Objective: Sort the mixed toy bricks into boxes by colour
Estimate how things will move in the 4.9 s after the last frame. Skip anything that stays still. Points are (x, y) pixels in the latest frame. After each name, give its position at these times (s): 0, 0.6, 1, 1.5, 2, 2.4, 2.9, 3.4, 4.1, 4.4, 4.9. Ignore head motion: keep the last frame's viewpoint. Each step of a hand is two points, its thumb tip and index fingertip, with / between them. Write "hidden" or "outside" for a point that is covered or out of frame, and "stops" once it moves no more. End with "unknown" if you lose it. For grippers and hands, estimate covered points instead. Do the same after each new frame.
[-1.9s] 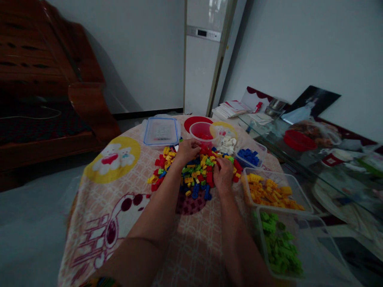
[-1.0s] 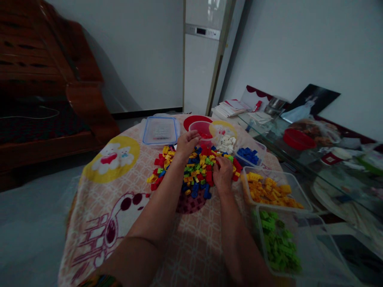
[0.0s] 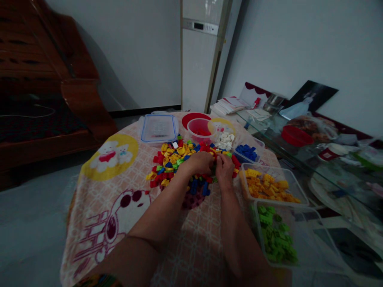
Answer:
red toy brick: (213, 164) (198, 136) hidden hidden hidden hidden hidden hidden hidden hidden hidden
red toy brick: hidden hidden hidden (205, 149) (201, 149) (195, 136) hidden hidden hidden hidden hidden
red toy brick: hidden hidden hidden hidden hidden hidden hidden (205, 149) (200, 140) (197, 132) hidden
left hand: (208, 172)/(210, 172) (200, 137)/(198, 135) (203, 141)/(203, 135) (203, 151)/(208, 147) (200, 148)/(201, 149) (196, 136)/(196, 133) (199, 143)/(203, 139) (201, 150)/(205, 149) (200, 142)/(199, 140) (197, 136)/(196, 130) (206, 149)/(213, 145)

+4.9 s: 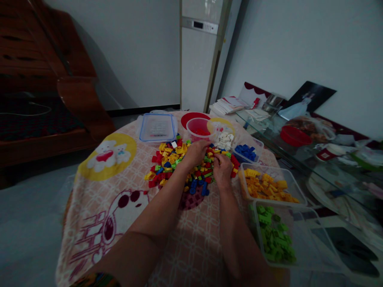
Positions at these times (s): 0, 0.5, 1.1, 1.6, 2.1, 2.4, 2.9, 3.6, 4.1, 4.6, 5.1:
red toy brick: hidden (207, 149) (200, 138) hidden hidden hidden hidden hidden hidden hidden hidden
left hand: (205, 149)/(212, 145) (203, 154)/(208, 152) (200, 142)/(201, 135) (198, 140)/(197, 125) (199, 140)/(201, 129) (199, 147)/(201, 143) (201, 149)/(205, 144) (204, 149)/(208, 146) (202, 141)/(206, 132) (205, 147)/(209, 145) (205, 153)/(207, 150)

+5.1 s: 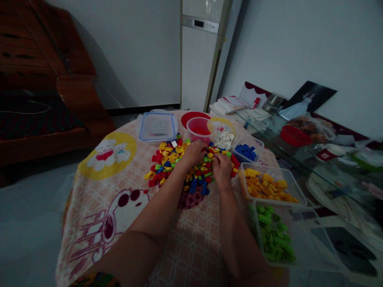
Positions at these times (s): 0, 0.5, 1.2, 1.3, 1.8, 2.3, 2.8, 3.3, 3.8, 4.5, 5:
red toy brick: hidden (204, 146) (197, 134) (197, 132) hidden hidden hidden hidden hidden hidden hidden
left hand: (205, 152)/(208, 149) (202, 151)/(206, 148) (198, 138)/(199, 132) (199, 137)/(197, 128) (198, 136)/(195, 123) (190, 132)/(191, 128) (190, 132)/(192, 129) (191, 133)/(193, 130) (193, 133)/(194, 131) (193, 133)/(195, 131) (199, 137)/(203, 136)
right hand: (216, 159)/(211, 157) (215, 159)/(211, 157) (216, 159)/(211, 157) (216, 159)/(211, 157) (215, 159)/(210, 157) (223, 158)/(221, 154) (218, 157)/(216, 152) (221, 157)/(220, 153) (218, 158)/(217, 155) (222, 161)/(223, 162) (216, 159)/(215, 160)

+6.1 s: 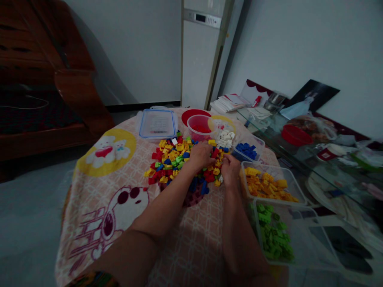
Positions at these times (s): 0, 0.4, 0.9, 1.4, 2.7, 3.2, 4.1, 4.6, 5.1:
long red toy brick: (214, 162) (214, 143) (195, 130) hidden hidden hidden hidden hidden hidden
red toy brick: hidden hidden hidden hidden hidden hidden hidden (212, 156) (201, 132)
left hand: (214, 160)/(211, 154) (210, 147)/(209, 146) (197, 133)/(195, 130) (210, 147)/(212, 145) (201, 134)/(200, 128) (205, 139)/(209, 135) (210, 155)/(212, 154) (209, 155)/(214, 155) (201, 135)/(203, 129)

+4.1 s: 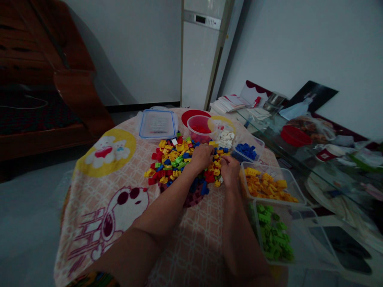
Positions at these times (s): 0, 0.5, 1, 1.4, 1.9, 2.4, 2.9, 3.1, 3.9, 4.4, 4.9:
red toy brick: hidden (212, 157) (201, 132) hidden hidden hidden hidden hidden hidden hidden hidden
left hand: (210, 155)/(212, 155) (209, 155)/(214, 155) (201, 135)/(203, 129) (200, 135)/(199, 123) (191, 146)/(193, 143) (191, 144)/(194, 142) (198, 133)/(198, 126) (202, 133)/(199, 119) (217, 170)/(220, 167) (209, 156)/(214, 155) (211, 170)/(219, 163)

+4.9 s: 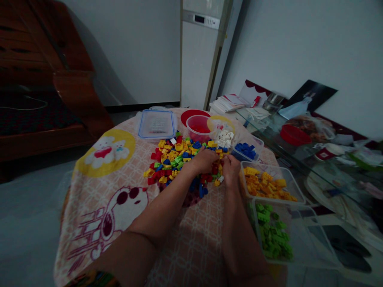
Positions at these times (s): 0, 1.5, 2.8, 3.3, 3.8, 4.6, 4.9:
left hand: (210, 169)/(218, 163) (207, 157)/(209, 159) (207, 159)/(209, 160) (205, 161)/(206, 162) (206, 150)/(207, 151) (210, 148)/(210, 150) (211, 151)/(211, 149)
right hand: (226, 157)/(220, 156) (224, 159)/(220, 156) (223, 158)/(219, 156) (213, 161)/(210, 157) (214, 163)/(211, 162) (221, 154)/(221, 153) (220, 156)/(221, 155)

